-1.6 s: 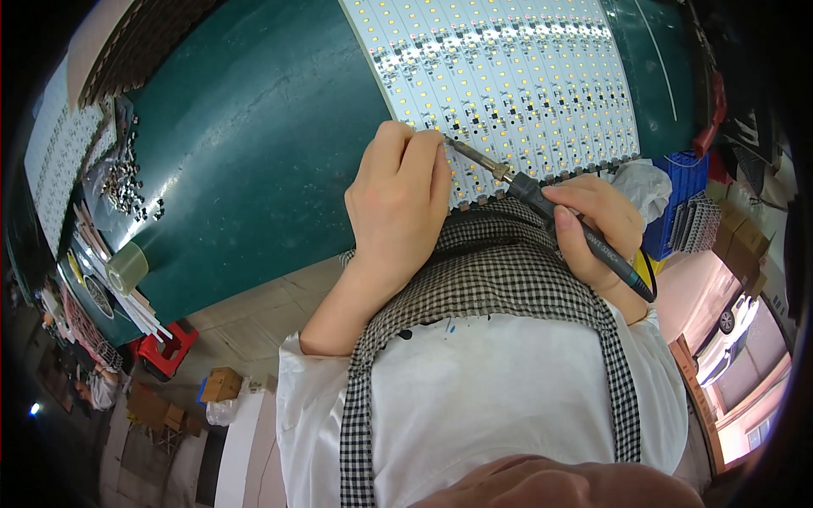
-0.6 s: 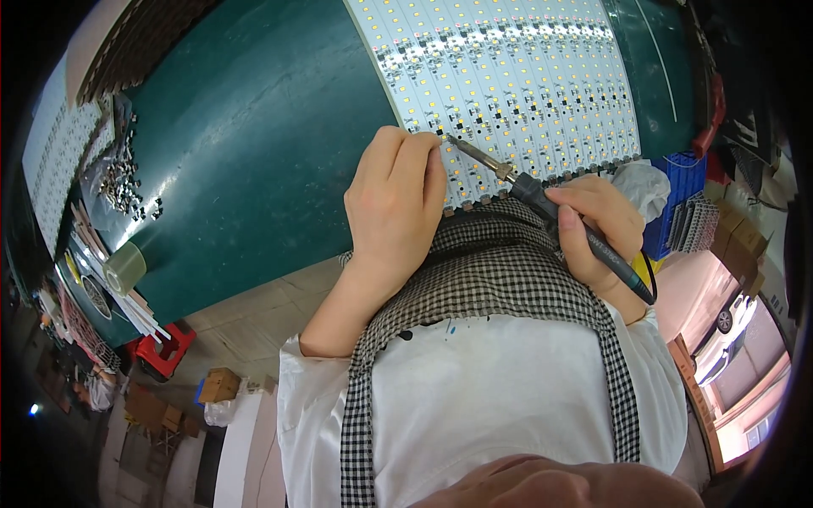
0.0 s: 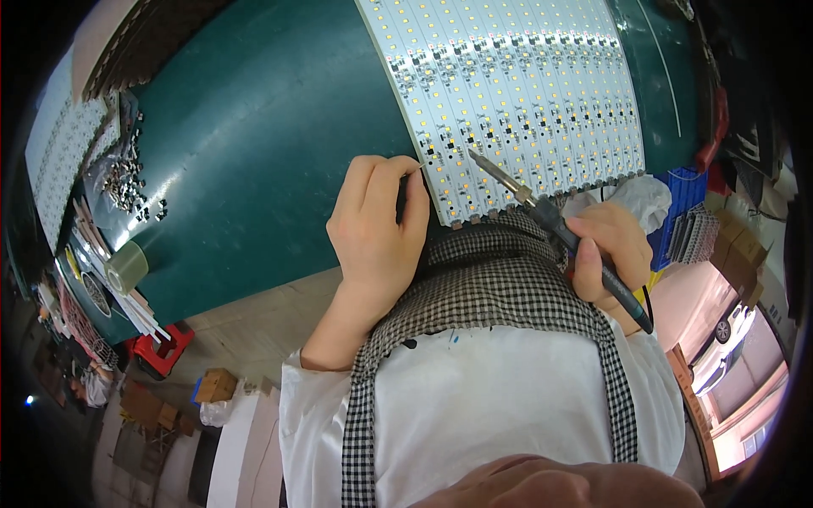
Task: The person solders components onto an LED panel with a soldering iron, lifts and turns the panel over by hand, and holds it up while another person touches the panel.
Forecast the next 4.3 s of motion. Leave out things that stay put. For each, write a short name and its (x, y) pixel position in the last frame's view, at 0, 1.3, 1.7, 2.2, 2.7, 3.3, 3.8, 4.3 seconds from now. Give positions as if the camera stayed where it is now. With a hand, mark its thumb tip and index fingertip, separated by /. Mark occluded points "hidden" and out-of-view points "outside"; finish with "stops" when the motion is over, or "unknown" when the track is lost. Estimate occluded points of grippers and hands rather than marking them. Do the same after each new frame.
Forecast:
white LED panel with pink back: (511, 79) (511, 79) (511, 79) (511, 79) (637, 79) (700, 70) (699, 85) (690, 93)
soldering iron: (559, 226) (548, 220) (720, 125) (682, 111) (764, 192) hidden hidden hidden
short piece of solder wire: (420, 168) (388, 170) (362, 195) hidden hidden hidden hidden hidden
left hand: (412, 177)/(412, 170) (379, 185)/(377, 179) (349, 183)/(345, 176) (392, 174)/(390, 168) (366, 121)/(385, 143) outside/(324, 53) outside/(341, 70) (265, 24)/(315, 93)
right hand: (578, 235)/(575, 219) (568, 226)/(565, 209) (715, 113)/(721, 100) (657, 111)/(659, 94) (726, 181)/(751, 169) unknown

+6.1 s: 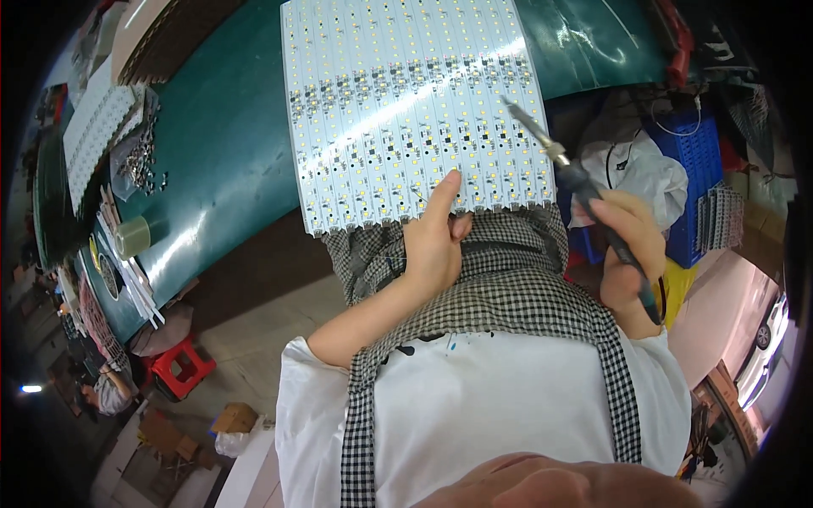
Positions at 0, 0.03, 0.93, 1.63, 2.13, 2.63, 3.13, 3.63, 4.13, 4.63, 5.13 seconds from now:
soldering iron: (591, 199) (579, 199) (555, 214) (553, 213) (553, 210) (554, 211) (555, 211) (561, 205) (560, 204) (640, 150) (623, 153)
right hand: (626, 301)/(596, 195) (605, 285)/(588, 199) (556, 214)/(561, 197) (545, 223)/(559, 193) (542, 220)/(554, 191) unknown

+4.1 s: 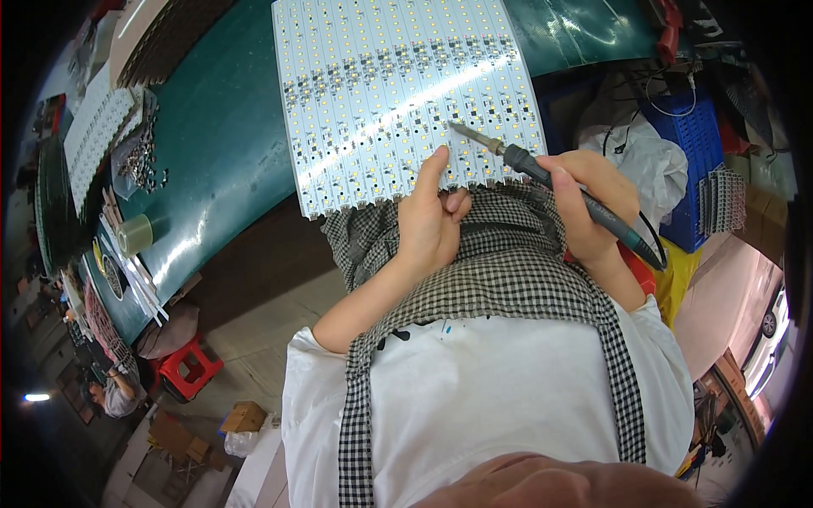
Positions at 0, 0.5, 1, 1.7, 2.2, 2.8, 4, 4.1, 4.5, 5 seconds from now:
white LED panel with pink back: (405, 91) (406, 89) (410, 82) outside outside outside (430, 13) (441, 15) (447, 6) outside
soldering iron: (551, 179) (629, 123) (612, 127) hidden hidden hidden hidden hidden hidden hidden
left hand: (439, 146)/(443, 163) (436, 151)/(441, 156) (444, 161)/(443, 159) (223, 151)/(221, 142) (217, 94)/(198, 81) (234, 81)/(209, 63) outside outside outside outside
right hand: (555, 170)/(549, 160) (649, 178)/(632, 116) (554, 180)/(575, 153) (640, 23)/(658, 7) (639, 8)/outside outside unknown

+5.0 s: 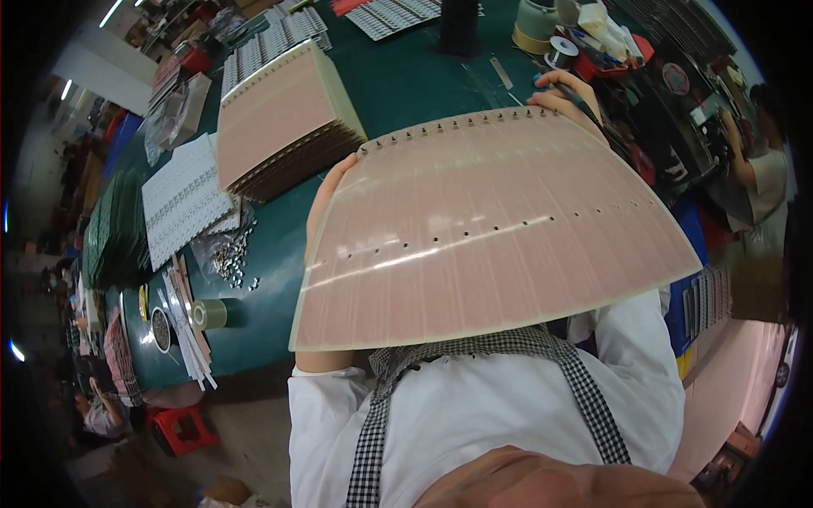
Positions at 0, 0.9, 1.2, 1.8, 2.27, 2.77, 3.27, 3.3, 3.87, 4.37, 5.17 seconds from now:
white LED panel with pink back: (483, 218) (468, 203) (455, 166) (470, 163) (471, 180) (453, 190) (433, 251) (432, 251) (439, 273) stops
soldering iron: (574, 98) (599, 72) (646, 71) (669, 115) (656, 119) (651, 147) (597, 271) (595, 276) (569, 300) (520, 348) (512, 347)
left hand: (353, 156)/(372, 153) (339, 152)/(344, 155) (325, 167)/(328, 165) (354, 211)/(357, 200) (358, 225)/(368, 208) (345, 233)/(357, 217) (372, 289)/(382, 272) (396, 299)/(399, 281) (452, 336)/(457, 335) stops
right hand: (539, 96)/(538, 85) (560, 60)/(562, 47) (604, 50)/(613, 36) (633, 117)/(652, 99) (628, 123)/(640, 104) (617, 156)/(635, 137) (557, 283)/(570, 276) (553, 288)/(566, 281) (595, 355)/(567, 316) (524, 355)/(521, 340) (516, 353)/(512, 340)

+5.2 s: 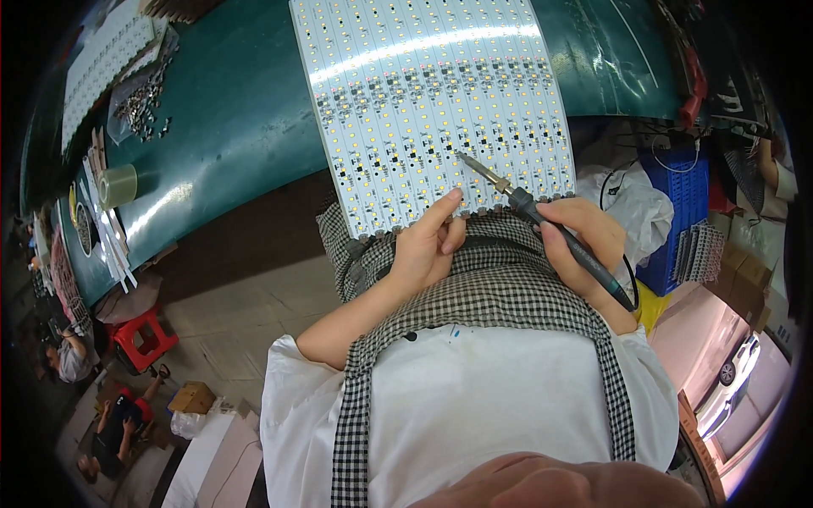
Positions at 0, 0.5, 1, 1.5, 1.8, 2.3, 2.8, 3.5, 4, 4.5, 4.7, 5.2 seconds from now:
white LED panel with pink back: (434, 97) (435, 96) (434, 96) (438, 96) (437, 98) (426, 81) outside outside outside outside outside (305, 11)
soldering iron: (541, 217) (538, 217) (540, 219) (623, 175) (584, 165) (688, 161) hidden hidden hidden hidden hidden hidden
left hand: (453, 190)/(456, 193) (454, 189)/(457, 192) (452, 189)/(456, 192) (451, 190)/(455, 181) (450, 187)/(452, 187) (453, 218)/(447, 160) (248, 24)/outside outside outside outside (229, 13)/(234, 12) (152, 85)/(163, 70)
right hand: (545, 228)/(545, 206) (540, 227)/(541, 206) (541, 230)/(545, 211) (599, 218)/(602, 172) (551, 197)/(555, 176) (634, 164)/(646, 169) unknown

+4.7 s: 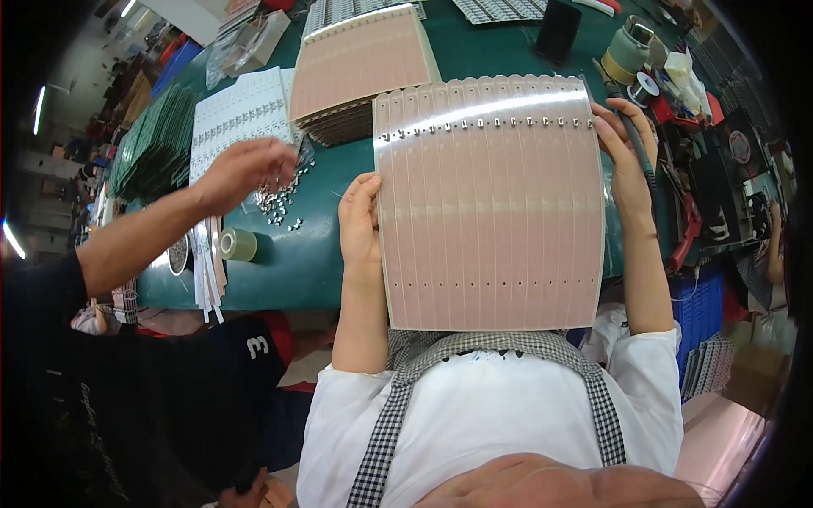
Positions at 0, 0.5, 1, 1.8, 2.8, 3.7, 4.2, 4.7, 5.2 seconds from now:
white LED panel with pink back: (489, 203) (431, 213) (324, 177) (154, 122) stops
soldering iron: (633, 137) (570, 115) (508, 104) (567, 147) (562, 138) (562, 138) (563, 137) (567, 132) (582, 127)
left hand: (376, 177)/(380, 178) (316, 206)/(327, 199) (218, 201)/(223, 192) (570, 107)/(566, 113) (269, 178)/(277, 147) (115, 153)/(114, 146) (117, 155)/(117, 152) (157, 58)/(142, 52) (536, 157)/(546, 173)
right hand: (605, 119)/(607, 102) (533, 112)/(540, 86) (475, 113)/(479, 80) (495, 138)/(517, 128) (532, 145)/(544, 140) unknown

